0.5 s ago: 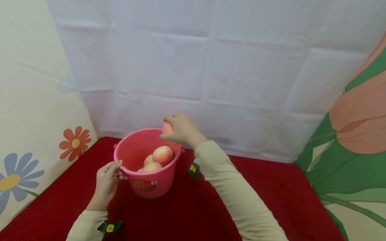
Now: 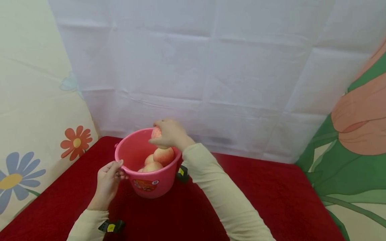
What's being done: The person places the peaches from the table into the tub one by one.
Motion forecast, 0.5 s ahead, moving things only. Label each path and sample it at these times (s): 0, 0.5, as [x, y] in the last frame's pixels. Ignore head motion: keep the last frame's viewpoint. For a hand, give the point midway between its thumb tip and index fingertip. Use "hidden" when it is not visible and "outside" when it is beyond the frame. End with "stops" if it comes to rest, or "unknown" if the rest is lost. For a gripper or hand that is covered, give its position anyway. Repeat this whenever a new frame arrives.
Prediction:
pink-yellow peach: [157, 133] [147, 136]
right hand: [151, 134] [141, 137]

